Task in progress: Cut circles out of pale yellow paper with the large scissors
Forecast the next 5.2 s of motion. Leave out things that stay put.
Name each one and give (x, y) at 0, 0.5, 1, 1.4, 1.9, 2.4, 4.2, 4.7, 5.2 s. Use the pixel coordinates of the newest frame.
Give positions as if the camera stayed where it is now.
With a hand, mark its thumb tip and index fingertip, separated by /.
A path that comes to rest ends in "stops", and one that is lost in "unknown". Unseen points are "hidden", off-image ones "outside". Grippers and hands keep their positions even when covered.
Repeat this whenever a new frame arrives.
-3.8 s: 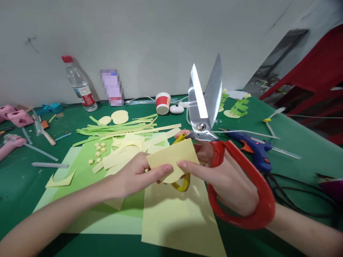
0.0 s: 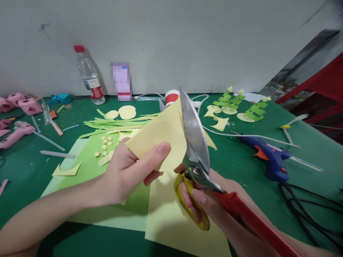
pale yellow paper piece with a rounded edge: (162, 138) (166, 144) (166, 144) (165, 146) (164, 145) (164, 146) (159, 147) (160, 149) (161, 149)
left hand: (170, 145)/(159, 172) (175, 155)/(158, 190) (174, 154)/(154, 188) (172, 154)/(149, 186) (170, 153)/(146, 183) (170, 154)/(142, 185) (167, 154)/(141, 174) (169, 157)/(160, 183) (169, 158)/(155, 177)
right hand: (188, 182)/(178, 191) (183, 193)/(167, 180) (181, 191)/(177, 191) (189, 190)/(179, 189) (188, 198)/(168, 175) (185, 194)/(165, 167) unknown

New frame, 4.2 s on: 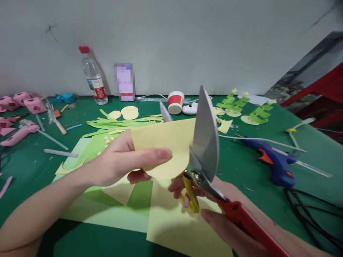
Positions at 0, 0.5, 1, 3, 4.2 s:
large scissors with red and yellow handles: hidden hidden (201, 177) (201, 180) (281, 126)
pale yellow paper piece with a rounded edge: (165, 148) (167, 149) (167, 150) (163, 155) (167, 168)
left hand: (173, 155)/(146, 174) (176, 158)/(166, 183) (175, 159)/(160, 177) (173, 164)/(159, 177) (171, 177)/(151, 182)

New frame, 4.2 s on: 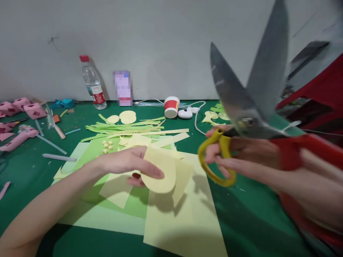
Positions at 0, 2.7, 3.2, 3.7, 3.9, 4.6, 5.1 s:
large scissors with red and yellow handles: (255, 130) hidden (190, 179) (190, 180) (191, 180) stops
pale yellow paper piece with a rounded edge: (160, 169) (162, 146) (163, 153) (165, 155) (164, 153) (164, 149) (163, 146)
left hand: (164, 178)/(145, 183) (164, 151)/(157, 183) (169, 157)/(166, 185) (170, 159)/(168, 186) (168, 158)/(164, 187) (166, 155)/(154, 183) (162, 151)/(148, 181)

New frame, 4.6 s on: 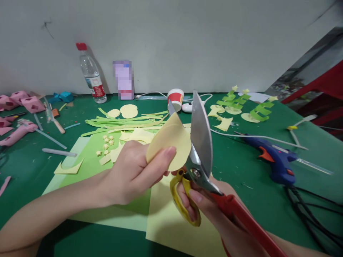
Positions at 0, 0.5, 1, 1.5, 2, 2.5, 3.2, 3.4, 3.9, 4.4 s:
pale yellow paper piece with a rounded edge: (170, 144) (169, 140) (167, 139) (170, 143) (171, 147) (169, 146) (169, 145) (167, 143) (166, 141) (164, 139)
left hand: (173, 150)/(158, 182) (169, 147)/(152, 180) (170, 147)/(145, 182) (175, 148)/(153, 188) (174, 153)/(160, 190) (172, 153)/(159, 185) (173, 150)/(153, 184) (174, 153)/(149, 190) (172, 148)/(149, 188) (170, 145)/(146, 181)
right hand: (185, 184)/(175, 185) (187, 181)/(178, 191) (188, 194)/(177, 193) (182, 195)/(172, 189) (183, 192)/(177, 197) (186, 189)/(169, 189) (187, 183)/(180, 192) (189, 186)/(184, 200) (189, 183)/(182, 197) (188, 195)/(173, 188)

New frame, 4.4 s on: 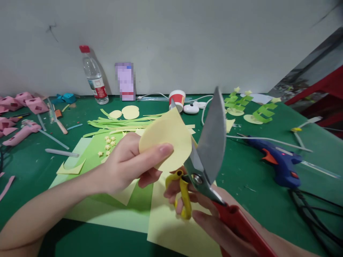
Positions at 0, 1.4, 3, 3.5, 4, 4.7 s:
large scissors with red and yellow handles: (204, 182) (204, 179) (205, 179) hidden hidden (251, 146)
pale yellow paper piece with a rounded edge: (167, 141) (165, 147) (159, 154) (151, 145) (171, 175) (193, 173)
left hand: (173, 147)/(149, 182) (171, 156)/(144, 176) (166, 164)/(129, 170) (156, 152)/(125, 162) (178, 180)/(145, 189) (196, 175)/(173, 196)
right hand: (191, 197)/(175, 190) (193, 188)/(188, 203) (199, 191)/(180, 185) unknown

